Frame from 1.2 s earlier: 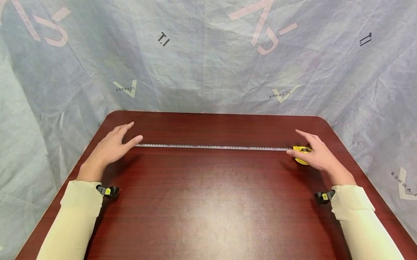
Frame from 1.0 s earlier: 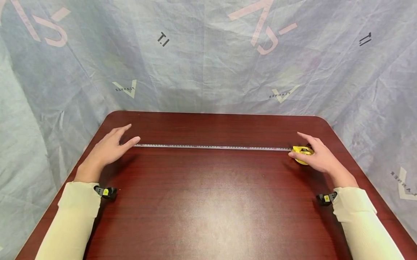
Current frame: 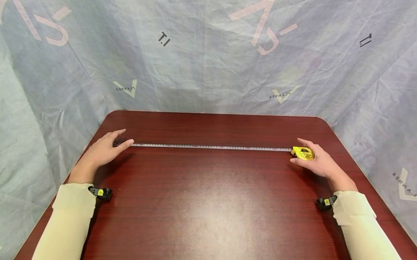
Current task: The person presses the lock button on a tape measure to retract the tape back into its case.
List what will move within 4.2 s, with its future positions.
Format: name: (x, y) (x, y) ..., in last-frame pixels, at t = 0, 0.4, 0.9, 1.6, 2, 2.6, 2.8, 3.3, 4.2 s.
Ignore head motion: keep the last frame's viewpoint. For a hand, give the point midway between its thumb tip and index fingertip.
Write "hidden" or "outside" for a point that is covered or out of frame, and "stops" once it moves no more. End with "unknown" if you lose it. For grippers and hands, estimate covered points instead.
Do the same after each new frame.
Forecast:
yellow tape measure: (303, 154) (303, 154) (303, 154) (304, 154) (304, 154) (306, 155) (308, 154) (313, 151) (320, 142)
left hand: (128, 136) (125, 136) (123, 139) (122, 140) (120, 142) (118, 145) (119, 144) (117, 138) (112, 129)
right hand: (296, 149) (297, 150) (297, 150) (298, 150) (299, 151) (300, 152) (301, 152) (306, 148) (315, 140)

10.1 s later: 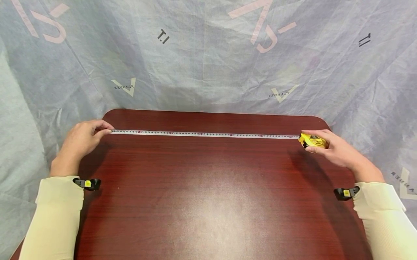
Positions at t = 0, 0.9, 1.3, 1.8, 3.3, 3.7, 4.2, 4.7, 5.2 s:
yellow tape measure: (314, 142) (309, 141) (306, 142) (302, 143) (293, 142) (290, 141) (287, 140) (284, 140) (282, 140)
left hand: (111, 129) (115, 130) (117, 130) (120, 131) (129, 132) (132, 132) (134, 131) stops
right hand: (306, 140) (302, 140) (299, 140) (295, 142) (287, 140) (284, 140) (281, 139) (278, 140) (276, 140)

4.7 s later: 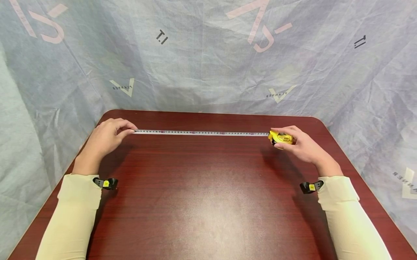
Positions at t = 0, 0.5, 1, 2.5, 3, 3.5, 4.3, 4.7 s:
yellow tape measure: (281, 139) (280, 139) (279, 140) (269, 140) (265, 141) (262, 141) (258, 140) (256, 140)
left hand: (135, 131) (135, 131) (135, 131) (141, 133) (144, 134) unknown
right hand: (275, 139) (273, 139) (273, 141) (264, 141) (260, 142) (257, 143) (253, 142) (251, 142)

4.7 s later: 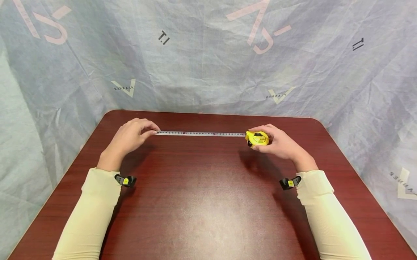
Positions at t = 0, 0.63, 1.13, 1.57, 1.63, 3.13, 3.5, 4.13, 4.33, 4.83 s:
yellow tape measure: (257, 139) (255, 138) (253, 138) (251, 138) (251, 138) (246, 137) (245, 137) (242, 136) (241, 136) (239, 136)
left hand: (157, 133) (161, 133) (163, 133) (166, 132) (166, 132) (173, 132) (175, 132) (180, 132) stops
right hand: (252, 140) (250, 140) (247, 140) (246, 140) (245, 140) (241, 139) (239, 139) (237, 138) (236, 138) (233, 138)

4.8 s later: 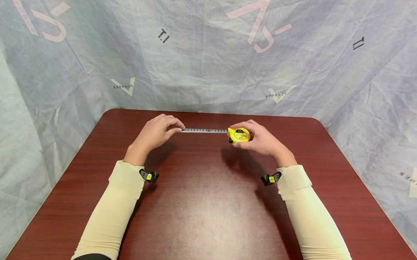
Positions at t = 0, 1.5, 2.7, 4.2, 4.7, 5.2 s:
yellow tape measure: (239, 135) (236, 134) (233, 135) (228, 133) (225, 133) (224, 132)
left hand: (183, 131) (190, 130) (194, 131) (202, 130) stops
right hand: (234, 138) (230, 137) (227, 137) (221, 136) (219, 135) (218, 135)

